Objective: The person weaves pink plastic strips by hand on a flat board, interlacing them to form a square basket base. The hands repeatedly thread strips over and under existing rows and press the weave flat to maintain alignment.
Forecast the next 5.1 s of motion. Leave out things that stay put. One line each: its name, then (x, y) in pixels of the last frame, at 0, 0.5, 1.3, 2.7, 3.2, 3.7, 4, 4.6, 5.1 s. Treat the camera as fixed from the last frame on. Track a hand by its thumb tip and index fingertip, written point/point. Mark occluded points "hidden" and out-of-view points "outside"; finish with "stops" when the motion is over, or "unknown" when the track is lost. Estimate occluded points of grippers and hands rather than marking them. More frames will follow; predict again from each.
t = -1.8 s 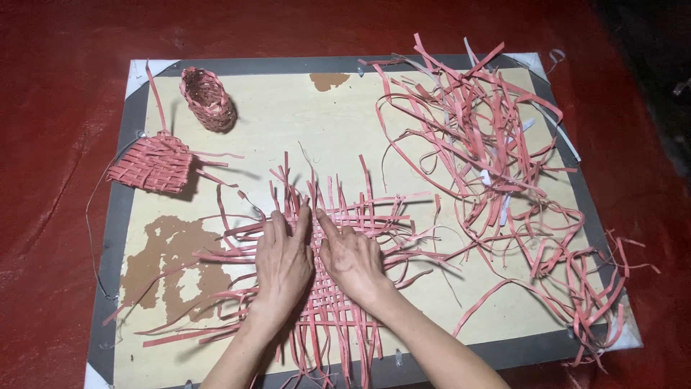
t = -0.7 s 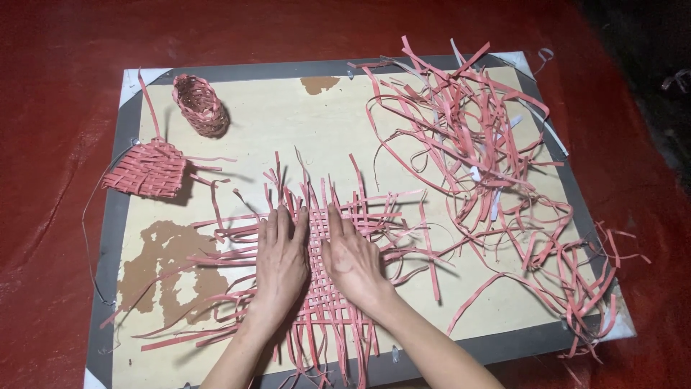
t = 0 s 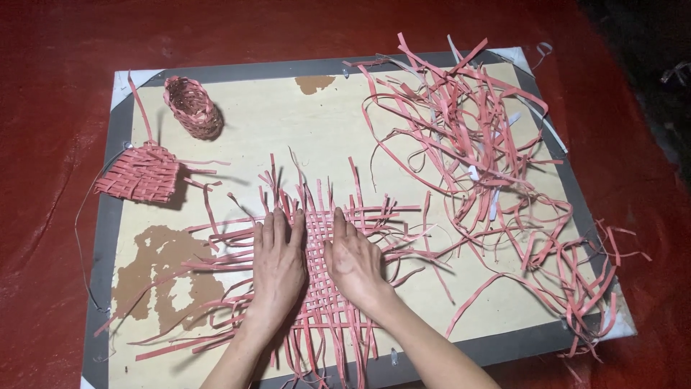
right hand: (328, 246)/(338, 212) (330, 246)/(340, 210) (323, 257)/(323, 222) (334, 258)/(340, 228) (375, 280)/(372, 258) (372, 270)/(368, 246) (371, 271)/(366, 247) (353, 265)/(361, 226) (363, 263)/(359, 228)

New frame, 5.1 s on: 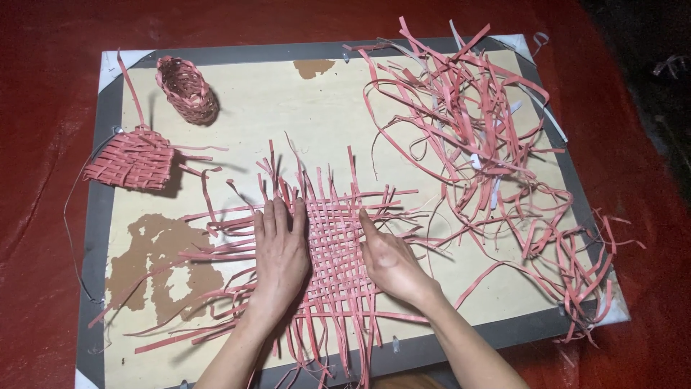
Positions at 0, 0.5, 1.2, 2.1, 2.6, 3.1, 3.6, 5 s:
right hand: (365, 252)/(361, 216) (368, 255)/(358, 224) (377, 265)/(369, 224) (371, 271)/(368, 225) (371, 271)/(371, 222) (365, 261)/(365, 239) (349, 252)/(357, 218) (348, 216)/(343, 188)

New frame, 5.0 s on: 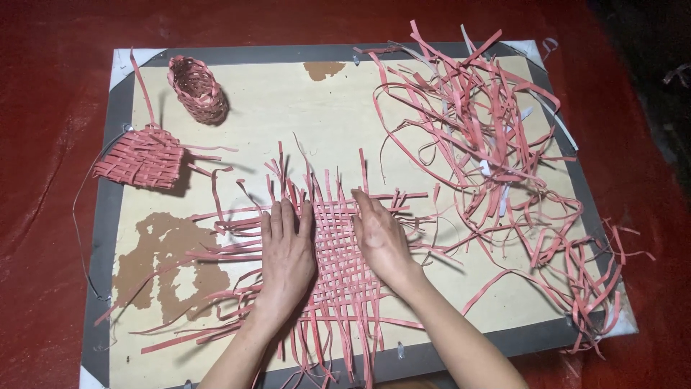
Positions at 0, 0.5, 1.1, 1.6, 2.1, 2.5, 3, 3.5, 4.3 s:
right hand: (356, 220)/(352, 192) (357, 224)/(352, 198) (353, 227)/(350, 204) (355, 248)/(357, 222) (354, 250)/(353, 222) (354, 247)/(355, 212) (368, 244)/(364, 213) (359, 248)/(355, 225) (357, 245)/(364, 212)

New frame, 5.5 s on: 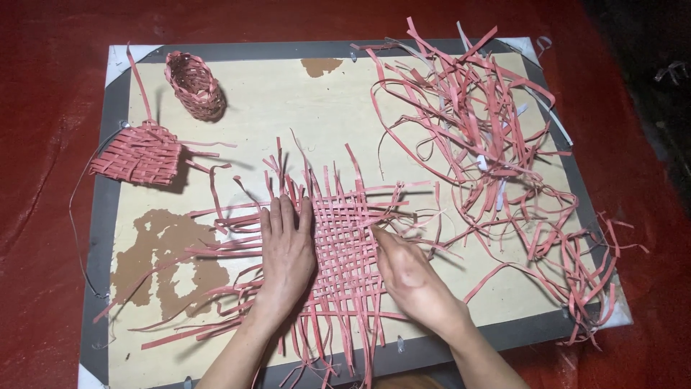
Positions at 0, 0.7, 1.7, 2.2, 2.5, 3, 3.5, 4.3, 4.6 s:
left hand: (295, 244)/(304, 197) (296, 246)/(304, 197) (295, 244)/(304, 196) (294, 311)/(306, 268) (312, 327)/(314, 300) (310, 322)/(311, 296) (309, 320)/(306, 296) (307, 318)/(304, 291) (307, 317)/(304, 290)
right hand: (387, 256)/(371, 227) (394, 256)/(379, 228) (383, 271)/(368, 242) (388, 325)/(368, 282) (385, 322)/(371, 282) (384, 312)/(371, 278) (383, 311)/(369, 278) (389, 309)/(372, 275) (389, 304)/(375, 276)

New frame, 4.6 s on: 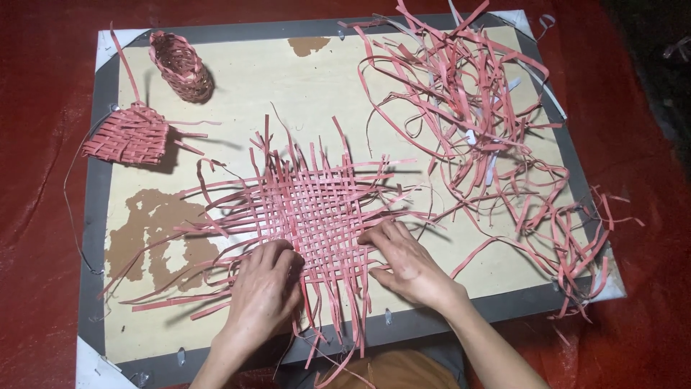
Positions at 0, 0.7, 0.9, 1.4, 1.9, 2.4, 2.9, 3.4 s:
flat pink woven basket base: (312, 224) (310, 225) (307, 228) (299, 230) (294, 229) (304, 226) (304, 220) (304, 220)
left hand: (296, 287)/(293, 261) (293, 286)/(293, 262) (273, 282)/(290, 260) (259, 302)/(264, 280) (285, 276)/(286, 259) (292, 198)/(298, 173) (288, 203)/(289, 169) (290, 199)/(289, 166)
right hand: (375, 272)/(361, 246) (373, 273)/(363, 251) (370, 273)/(361, 248) (340, 270)/(336, 257) (331, 266)/(327, 249) (320, 217)/(318, 186) (318, 197)/(312, 162) (321, 195)/(313, 162)

